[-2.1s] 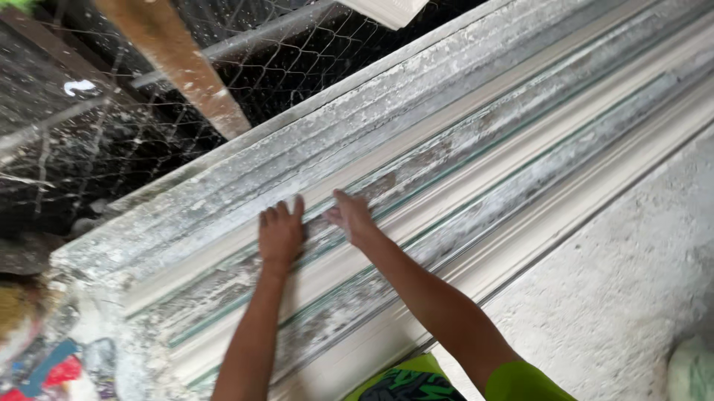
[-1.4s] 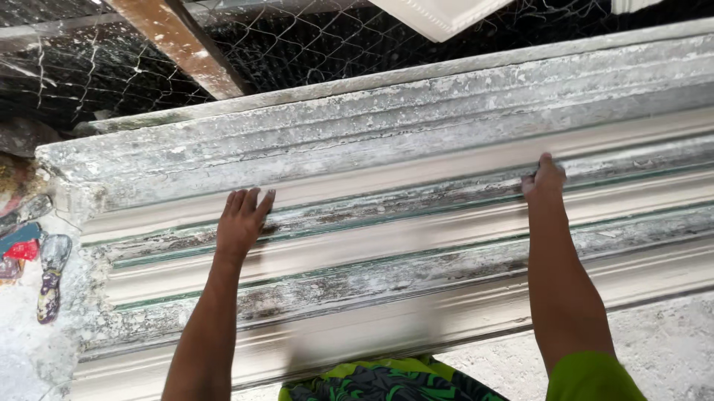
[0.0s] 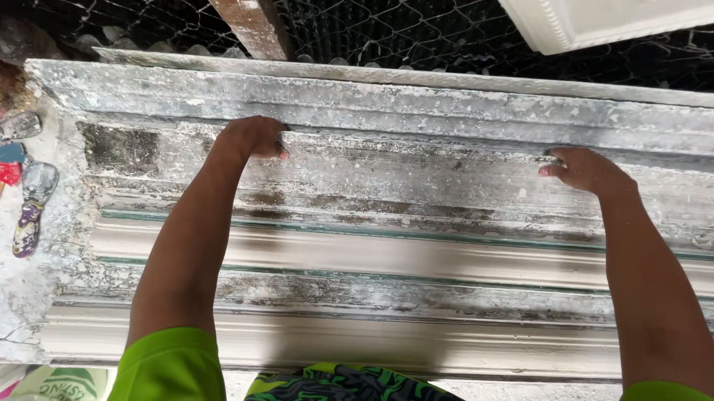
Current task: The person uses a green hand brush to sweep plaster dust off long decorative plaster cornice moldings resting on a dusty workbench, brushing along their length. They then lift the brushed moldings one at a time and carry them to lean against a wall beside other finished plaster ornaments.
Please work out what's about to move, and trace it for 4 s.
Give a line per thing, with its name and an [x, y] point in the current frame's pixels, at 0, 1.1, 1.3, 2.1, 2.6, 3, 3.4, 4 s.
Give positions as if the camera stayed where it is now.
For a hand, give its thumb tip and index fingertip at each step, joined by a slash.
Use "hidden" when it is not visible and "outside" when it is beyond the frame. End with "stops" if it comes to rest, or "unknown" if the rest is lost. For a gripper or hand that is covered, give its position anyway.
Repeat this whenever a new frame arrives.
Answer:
long grey cornice mold with a dark end patch: [446, 178] [475, 160] stops
long dark speckled cornice mold with green edges: [446, 258] [406, 252] [385, 253] [416, 271] [420, 292] [446, 281] [492, 288] [521, 276]
left hand: [286, 157]/[284, 139] [111, 233]/[83, 234] [108, 224]/[88, 217] [130, 212]/[101, 212] [125, 219]/[78, 201] [334, 271]/[346, 237] [313, 256]/[342, 242] [298, 249]/[318, 238]
right hand: [537, 172]/[547, 153] [453, 263]/[472, 244] [440, 256]/[469, 247] [425, 257]/[414, 256] [426, 247]/[428, 257] [417, 251]/[409, 251] [565, 291]/[599, 273] [664, 264]/[657, 258]

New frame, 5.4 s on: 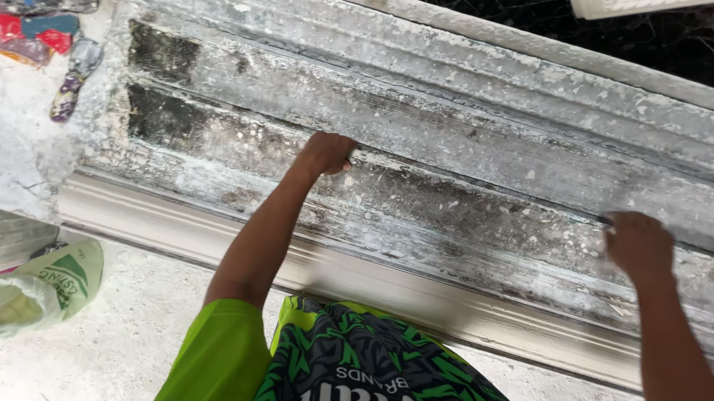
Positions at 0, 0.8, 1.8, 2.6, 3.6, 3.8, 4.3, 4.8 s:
long dark speckled cornice mold with green edges: [457, 212] [493, 172] stops
long grey cornice mold with dark spots: [435, 295] [412, 266] [398, 264] [417, 254] [487, 279] [490, 273] [491, 291] [488, 266]
left hand: [348, 167]/[352, 153] [216, 190]/[203, 175] [105, 171]/[80, 170] [254, 253]/[266, 216] [298, 237]/[302, 230] [295, 227]/[299, 224] [292, 261]/[293, 253] [311, 255]/[305, 245]
right hand: [605, 229]/[609, 215] [357, 250]/[365, 230] [375, 295]/[380, 299] [384, 266]/[387, 266] [709, 369]/outside outside outside [708, 373]/[705, 353]

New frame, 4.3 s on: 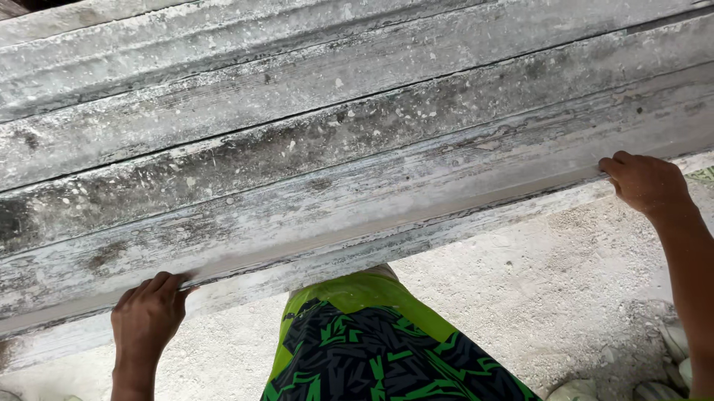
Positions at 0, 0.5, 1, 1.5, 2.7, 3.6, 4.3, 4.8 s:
long grey cornice mold with a dark end patch: [413, 56] [413, 56] [413, 56] [413, 56] [413, 56] [256, 103] [273, 98] [282, 90]
long grey cornice mold with dark spots: [407, 206] [396, 189] [403, 203] [383, 192] [377, 187] [398, 238] stops
left hand: [188, 286]/[186, 279] [205, 271]/[198, 266] [219, 243]/[222, 215] [224, 229]/[216, 212] [175, 205]/[178, 200] [151, 124]/[136, 102] [165, 124]/[145, 112] [194, 116]/[172, 86]
right hand: [617, 182]/[608, 167] [591, 154]/[582, 141] [549, 150]/[537, 129] [383, 166]/[388, 158] [353, 159]/[344, 153] [256, 89]/[258, 75] [249, 79]/[275, 81] [235, 87]/[260, 86]

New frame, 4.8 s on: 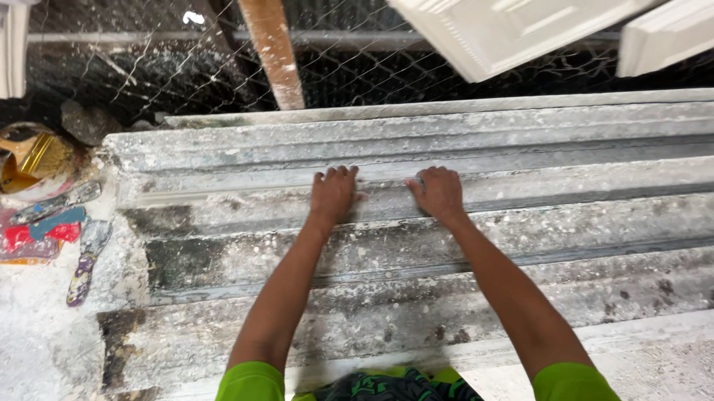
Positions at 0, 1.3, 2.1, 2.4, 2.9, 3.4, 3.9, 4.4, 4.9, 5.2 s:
long grey cornice mold with a dark end patch: [446, 192] [528, 166] [488, 158] [479, 160] [481, 155] [486, 161] [466, 156] [502, 148] stops
long white plaster cornice molding: hidden [494, 181] [494, 181] [494, 181] [494, 181] [494, 181] [494, 181] [480, 186] [488, 184] [488, 184]
left hand: [362, 197]/[352, 172] [363, 218]/[360, 213] [351, 159]/[345, 160] [351, 162]/[342, 162] [359, 163]/[346, 153] [356, 168]/[346, 161] [360, 157]/[352, 141] [375, 185]/[363, 176] [416, 237]/[398, 225] [413, 234]/[396, 225]
right hand: [407, 182]/[423, 184] [636, 179]/[639, 182] [629, 135]/[641, 139] [615, 134]/[625, 140] [609, 131]/[622, 140] [615, 137]/[627, 142] [613, 135]/[613, 137] [567, 170]/[568, 161] [530, 219]/[534, 211] [527, 216]/[535, 207]

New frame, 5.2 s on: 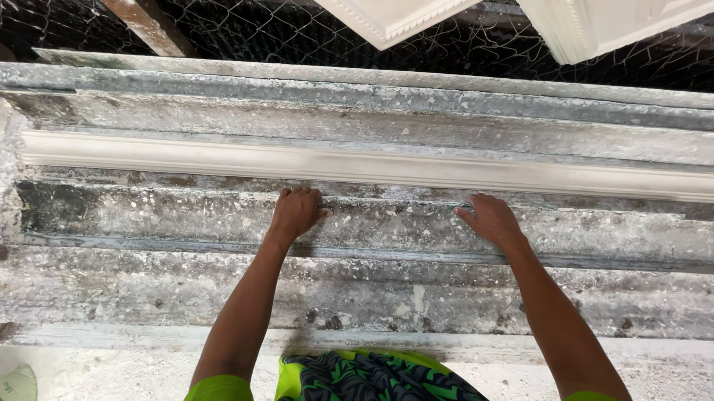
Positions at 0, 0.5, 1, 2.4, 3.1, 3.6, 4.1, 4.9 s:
long white plaster cornice molding: [413, 170] [413, 170] [414, 169] [420, 191] [429, 186] [427, 247] outside [601, 365]
left hand: [330, 213]/[314, 201] [332, 206]/[317, 196] [289, 144]/[278, 135] [252, 177]/[199, 186] [229, 168]/[170, 173] [180, 222]/[104, 229] [106, 329]/outside unknown
right hand: [456, 211]/[471, 203] [456, 206]/[469, 202] [509, 162]/[524, 150] [616, 201]/[660, 191] [649, 224]/[658, 206] [686, 254]/outside outside outside

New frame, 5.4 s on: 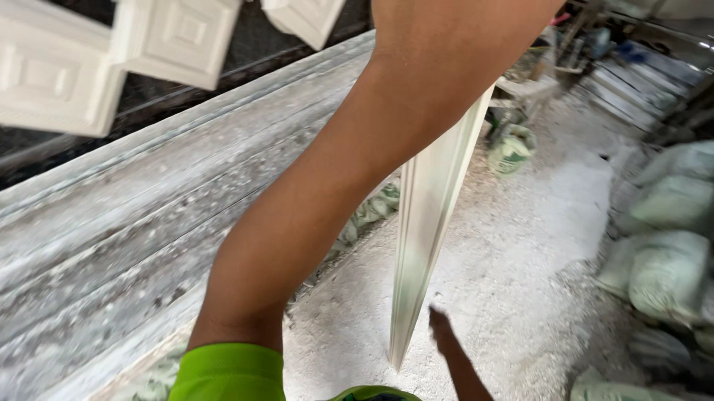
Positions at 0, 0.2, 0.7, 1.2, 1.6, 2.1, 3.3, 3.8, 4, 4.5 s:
long white plaster cornice molding: [381, 186] [412, 188] [550, 196] [558, 222] [628, 312] outside hidden hidden hidden hidden
right hand: [428, 296]/[424, 299] [492, 266]/[482, 225] [547, 208]/[569, 191] [559, 196]/[596, 180] [624, 265]/[679, 262] outside unknown

